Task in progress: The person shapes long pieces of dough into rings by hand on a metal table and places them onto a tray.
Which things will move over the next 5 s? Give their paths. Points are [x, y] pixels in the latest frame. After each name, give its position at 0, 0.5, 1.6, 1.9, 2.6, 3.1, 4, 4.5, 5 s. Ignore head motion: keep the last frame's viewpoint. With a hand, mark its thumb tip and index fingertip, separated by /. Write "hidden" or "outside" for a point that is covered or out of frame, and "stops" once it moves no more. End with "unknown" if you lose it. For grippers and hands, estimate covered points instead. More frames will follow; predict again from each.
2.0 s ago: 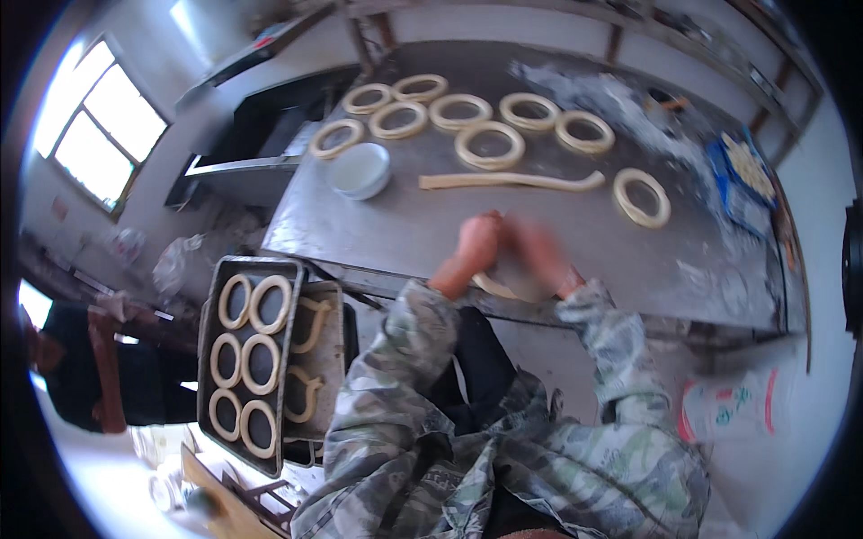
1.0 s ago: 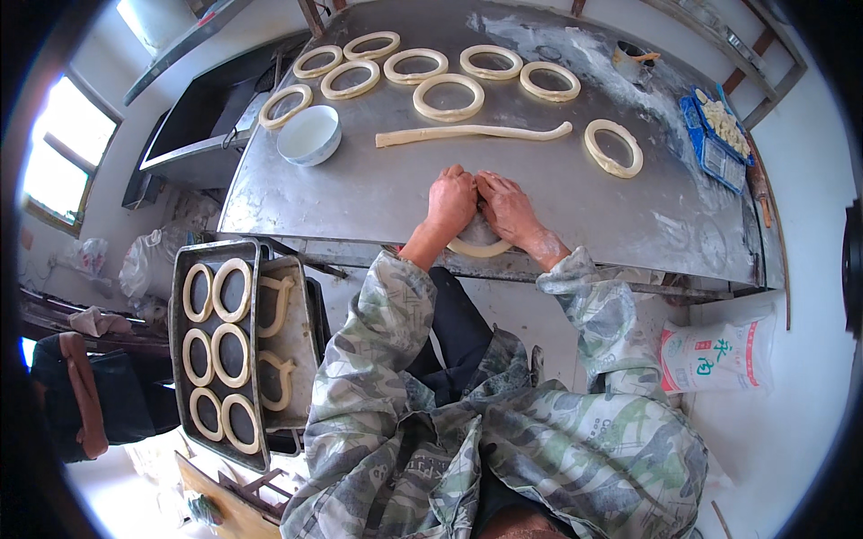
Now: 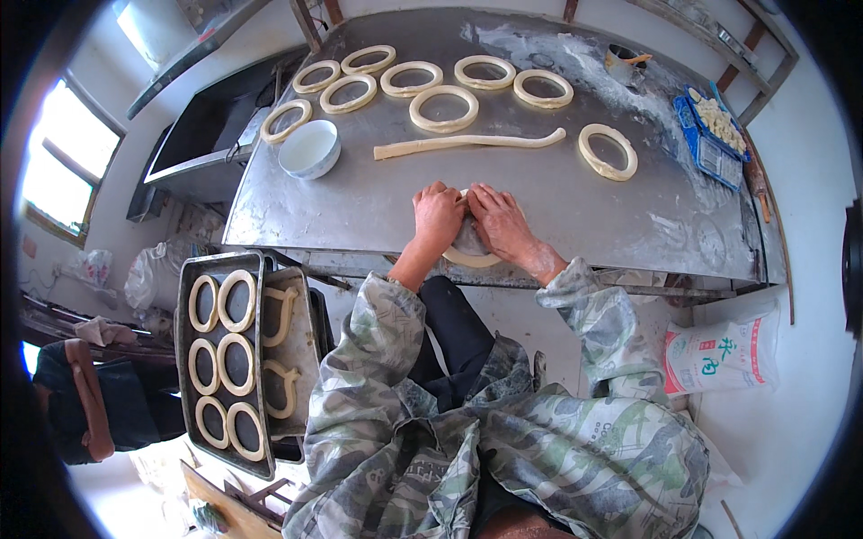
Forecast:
large dough ring: [475, 230] [478, 229] [478, 233] [477, 233] [476, 232] [476, 233] [466, 203] stops
left hand: [461, 205]/[459, 202] [458, 203]/[458, 203] [471, 199]/[471, 193] [468, 202]/[465, 197] [465, 207]/[466, 193] [465, 207]/[464, 193] [445, 245]/[451, 227] [451, 240]/[456, 228] [465, 238]/[468, 230]
right hand: [477, 223]/[470, 192] [474, 218]/[467, 194] [486, 212]/[480, 184] [487, 218]/[475, 193] [485, 208]/[475, 179] [491, 206]/[483, 184] [498, 242]/[492, 221] [469, 233]/[469, 228] [475, 234]/[475, 229]

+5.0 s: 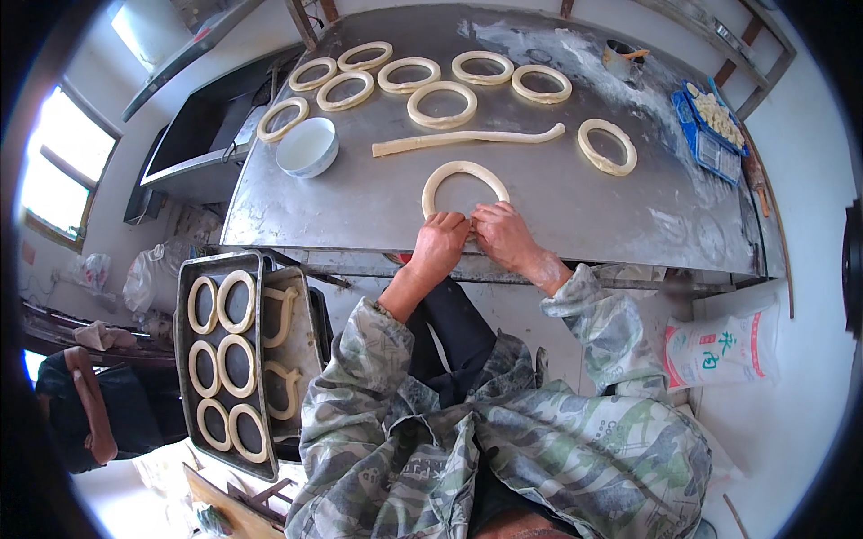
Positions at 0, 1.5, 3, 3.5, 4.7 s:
large dough ring: [467, 199] [464, 198] [464, 198] [465, 198] [608, 204]
left hand: [465, 235]/[468, 227] [430, 232]/[435, 224] [426, 193]/[419, 191] [428, 190]/[423, 186] [502, 157]/[502, 144]
right hand: [476, 230]/[475, 226] [454, 231]/[455, 232] [446, 207]/[451, 201] [487, 185]/[491, 182] [625, 201]/[630, 188]

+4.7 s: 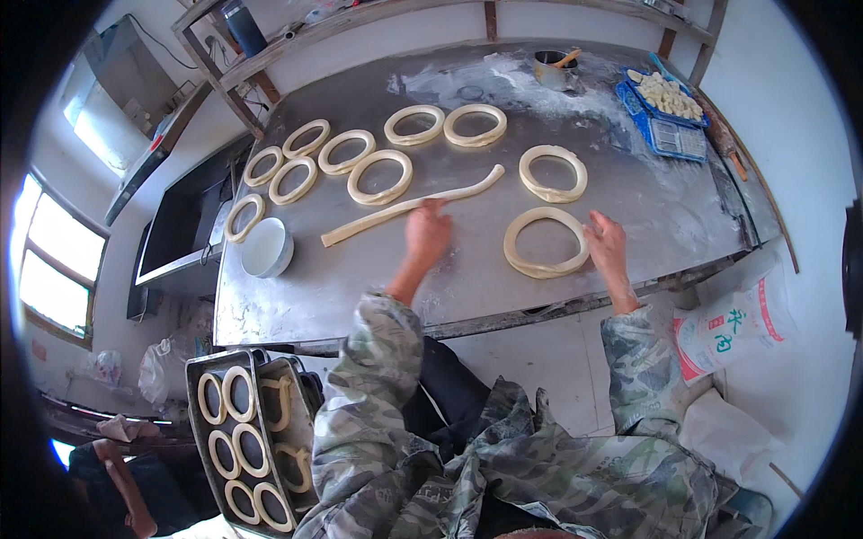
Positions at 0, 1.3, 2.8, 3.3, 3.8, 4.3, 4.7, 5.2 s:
long dough strip: [414, 203] [392, 235] [399, 276] [515, 208] [620, 207] stops
left hand: [440, 218]/[438, 204] [352, 308]/[346, 298] [395, 298]/[387, 296] [466, 299]/[456, 272] [441, 321]/[435, 304] [398, 299]/[387, 284] stops
right hand: [577, 224]/[581, 208] [449, 246]/[449, 239] [408, 274]/[405, 277] [534, 204]/[517, 193] [629, 206]/[633, 203] [513, 171]/[517, 150] [469, 148]/[472, 134] [475, 160]/[483, 156]

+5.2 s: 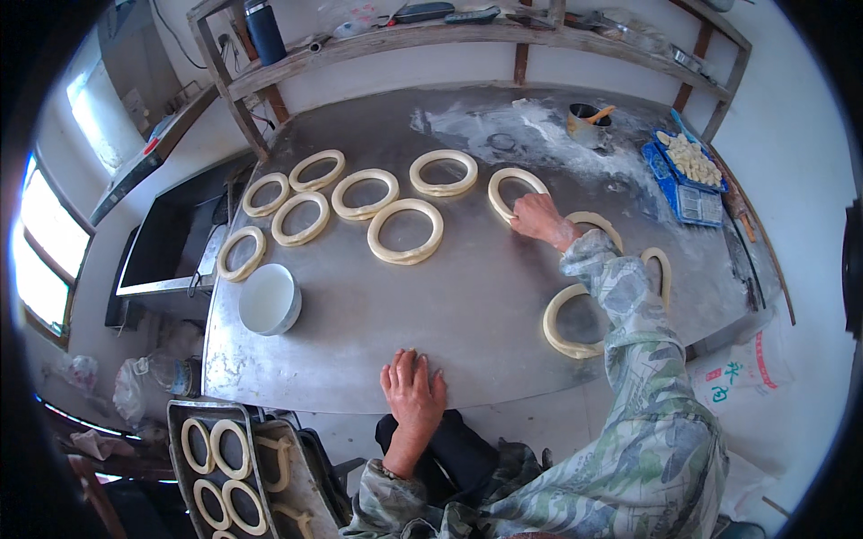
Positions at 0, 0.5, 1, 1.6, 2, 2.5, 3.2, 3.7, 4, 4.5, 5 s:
right hand: [515, 217]/[523, 214] [500, 204]/[506, 207] [502, 202]/[510, 202] [504, 270]/[509, 253] [494, 370]/[493, 344] [409, 391]/[399, 366] [342, 413]/[332, 396] [375, 354]/[363, 333] [387, 356]/[378, 332] [428, 376]/[424, 360] [410, 375]/[406, 364]

